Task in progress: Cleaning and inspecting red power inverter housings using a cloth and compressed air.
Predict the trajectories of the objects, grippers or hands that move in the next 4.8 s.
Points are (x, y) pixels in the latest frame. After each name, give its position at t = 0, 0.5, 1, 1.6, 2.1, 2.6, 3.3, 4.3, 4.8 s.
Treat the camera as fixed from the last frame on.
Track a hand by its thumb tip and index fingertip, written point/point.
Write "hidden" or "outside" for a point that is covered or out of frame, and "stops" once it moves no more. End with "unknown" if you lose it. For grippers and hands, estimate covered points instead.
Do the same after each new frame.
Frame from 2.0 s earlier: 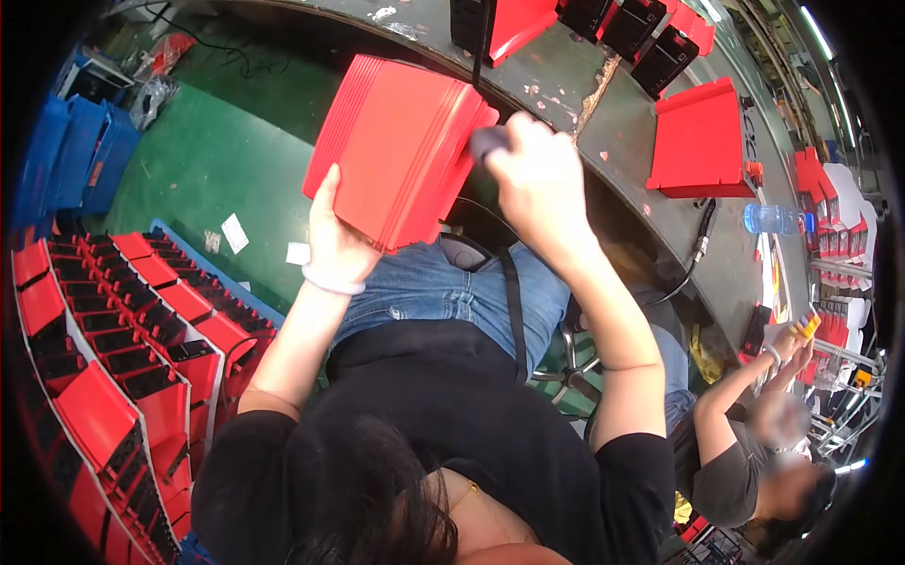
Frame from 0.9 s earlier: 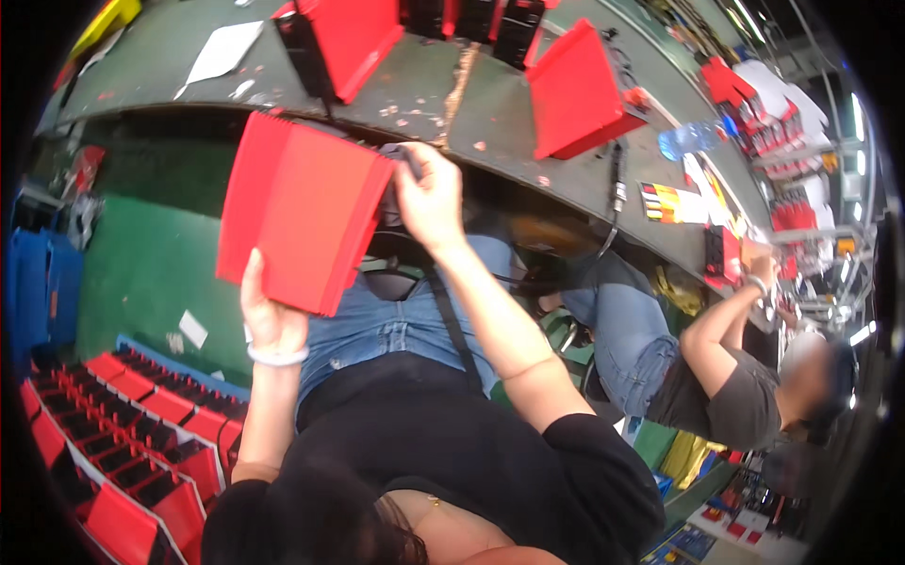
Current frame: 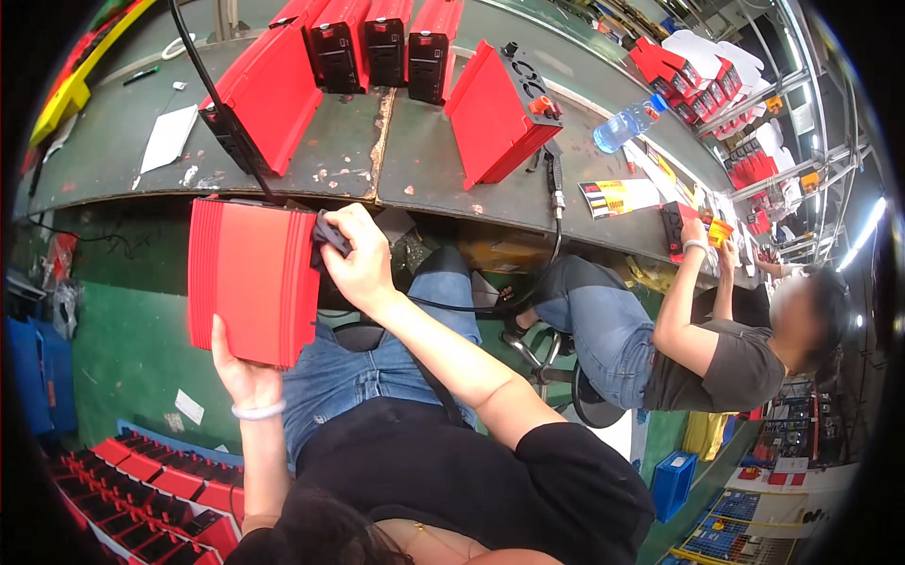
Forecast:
small red power inverter: (253, 281) (234, 271) (242, 268) (244, 271) (246, 277) (247, 279) (240, 264) (252, 307) (272, 297)
dark gray cloth: (328, 234) (296, 326) (301, 318) (349, 326) (340, 199) (317, 215) (328, 363) (297, 271) hidden
left hand: (209, 320)/(231, 294) (193, 307)/(219, 283) (196, 300)/(223, 280) (193, 313)/(219, 284) (192, 319)/(224, 286) (194, 307)/(219, 280) (195, 302)/(220, 276) (201, 347)/(213, 301) (217, 312)/(235, 286)
right hand: (331, 242)/(331, 218) (307, 332)/(295, 324) (314, 324)/(299, 312) (353, 313)/(350, 308) (340, 204)/(336, 188) (333, 240)/(317, 229) (343, 362)/(333, 364) (334, 276)/(322, 272) (322, 257)/(320, 233)

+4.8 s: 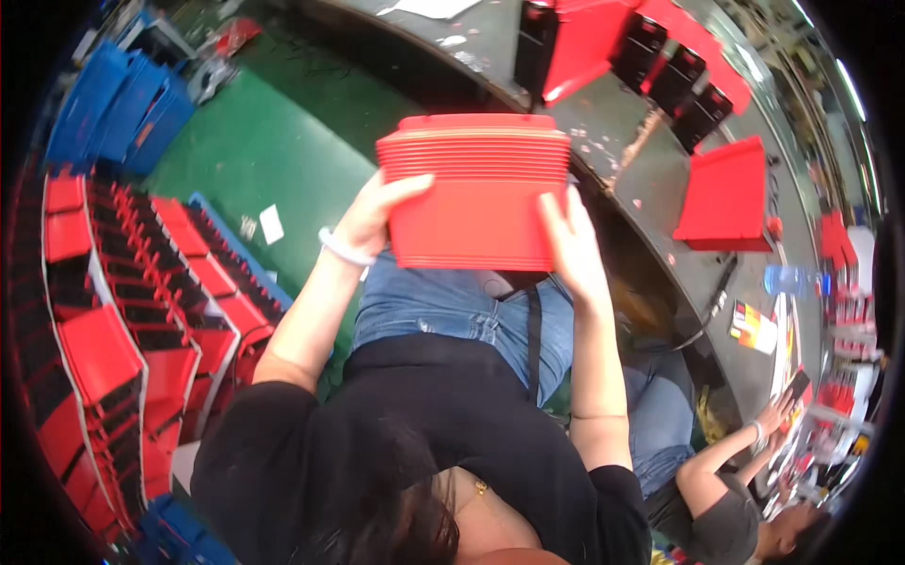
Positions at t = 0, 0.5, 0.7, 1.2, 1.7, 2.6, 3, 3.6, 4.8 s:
small red power inverter: (474, 194) (490, 217) (489, 219) (459, 223) (451, 192) (471, 158) (473, 148) (457, 123) (475, 120)
dark gray cloth: hidden hidden hidden (544, 234) (581, 253) (559, 194) (555, 182) (477, 275) (453, 220)
left hand: (417, 166)/(442, 157) (428, 151)/(467, 179) (431, 157)/(464, 185) (411, 205)/(428, 190) (383, 183)/(427, 178) (400, 147)/(442, 142) (408, 128)/(446, 129) (389, 123)/(436, 122) (392, 118)/(449, 112)
right hand: (547, 197)/(548, 176) (556, 221)/(526, 211) (557, 222)/(527, 210) (554, 233)/(528, 217) (588, 243)/(594, 229) (569, 211)/(570, 204) (555, 200)/(555, 191) (496, 286)/(491, 267) (474, 253)/(463, 222)

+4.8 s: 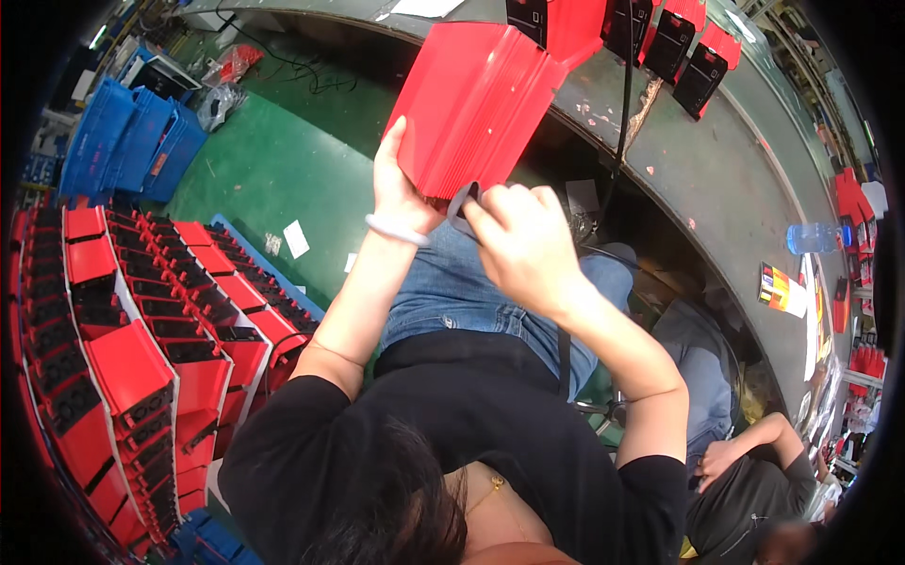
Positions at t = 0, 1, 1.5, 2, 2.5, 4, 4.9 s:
small red power inverter: (474, 110) (482, 116) (464, 111) (473, 125) (482, 124) (389, 159) (452, 197)
dark gray cloth: (464, 206) (501, 117) (587, 143) (486, 136) (575, 147) hidden hidden
black compressed air gun: hidden (743, 174) (743, 174) (743, 174) (743, 174) (743, 174) (670, 231)
left hand: (395, 119)/(448, 107) (410, 112)/(462, 110) (404, 112)/(438, 105) (421, 136)/(419, 112) (432, 149)/(424, 118) (393, 160)/(443, 152) (440, 242)/(417, 194)
right hand: (489, 236)/(473, 206) (520, 138)/(507, 120) (583, 128)/(593, 110) (495, 152)/(497, 137) (568, 159)/(574, 150) (737, 185)/(746, 196) (661, 284)/(644, 246)

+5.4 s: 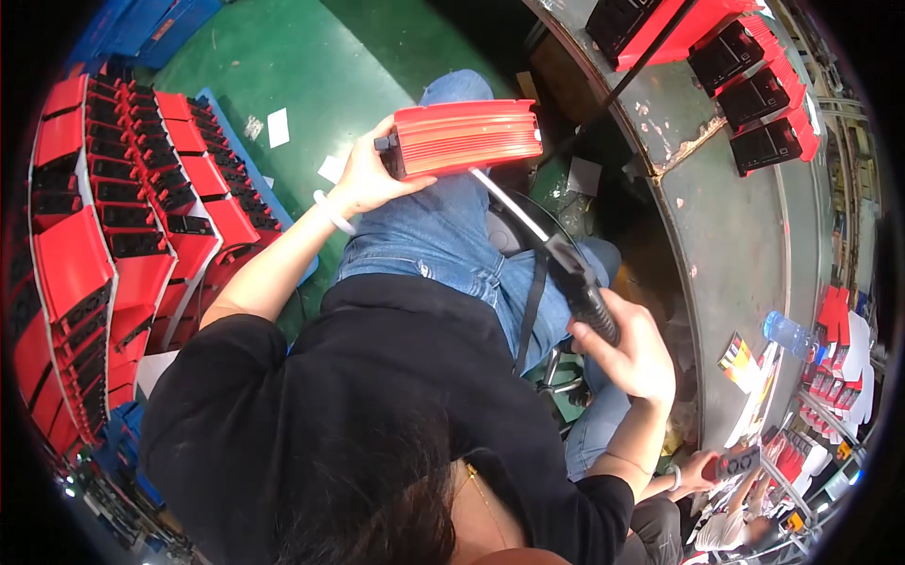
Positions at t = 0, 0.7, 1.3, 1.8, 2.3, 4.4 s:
small red power inverter: (464, 138) (429, 103) (395, 113) (400, 112) (429, 129) (776, 301)
black compressed air gun: (577, 282) (541, 308) (546, 212) (520, 278) (763, 251) (738, 230)
left hand: (434, 180)/(423, 118) (390, 106)/(395, 92) (333, 97)/(364, 103) (337, 99)/(368, 105) (339, 99)/(365, 96) unknown
right hand: (584, 316)/(596, 304) (564, 330)/(574, 308) (555, 274)/(563, 242) (547, 304)/(550, 271) (747, 267)/(731, 236) (817, 187)/(794, 188)

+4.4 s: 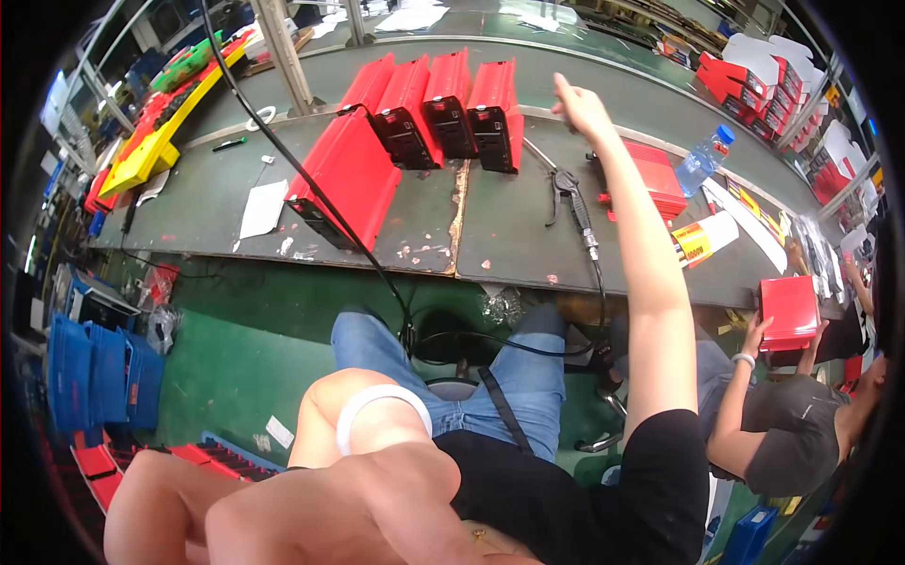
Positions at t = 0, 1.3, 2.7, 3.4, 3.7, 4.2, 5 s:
black compressed air gun: (567, 194) (567, 194) (501, 271) (463, 413) (465, 409) (473, 411) (470, 363)
small red power inverter: (495, 116) (450, 331) (343, 364) (345, 374) (348, 376) (346, 380) (350, 387)
right hand: (562, 80)/(564, 104) (515, 307)/(496, 299) (518, 331)/(480, 299) (497, 438)/(477, 422) (499, 436)/(475, 416) (505, 436)/(480, 416) (493, 407)/(478, 392)

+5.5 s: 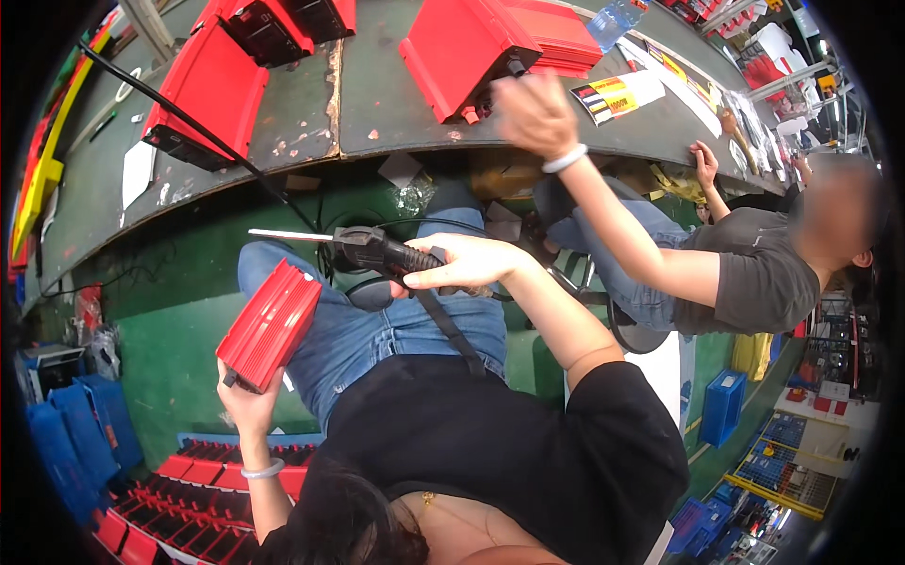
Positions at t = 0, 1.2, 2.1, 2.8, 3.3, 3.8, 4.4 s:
black compressed air gun: (375, 251) (405, 102) (381, 21) stops
large red power inverter: (467, 54) (467, 54) (467, 54) (479, 45) (515, 63) (516, 97) (366, 103)
left hand: (277, 368)/(236, 338) (281, 366)/(239, 336) (278, 363)/(237, 335) (279, 362)/(240, 333) (280, 365)/(241, 339) (282, 366)/(244, 342) (285, 374)/(248, 354)
right hand: (407, 291)/(394, 285) (406, 127)/(383, 131) (385, 31)/(396, 26) (445, 5)/(494, 8) (543, 68)/(571, 17) (558, 128)/(586, 48) (420, 131)/outside

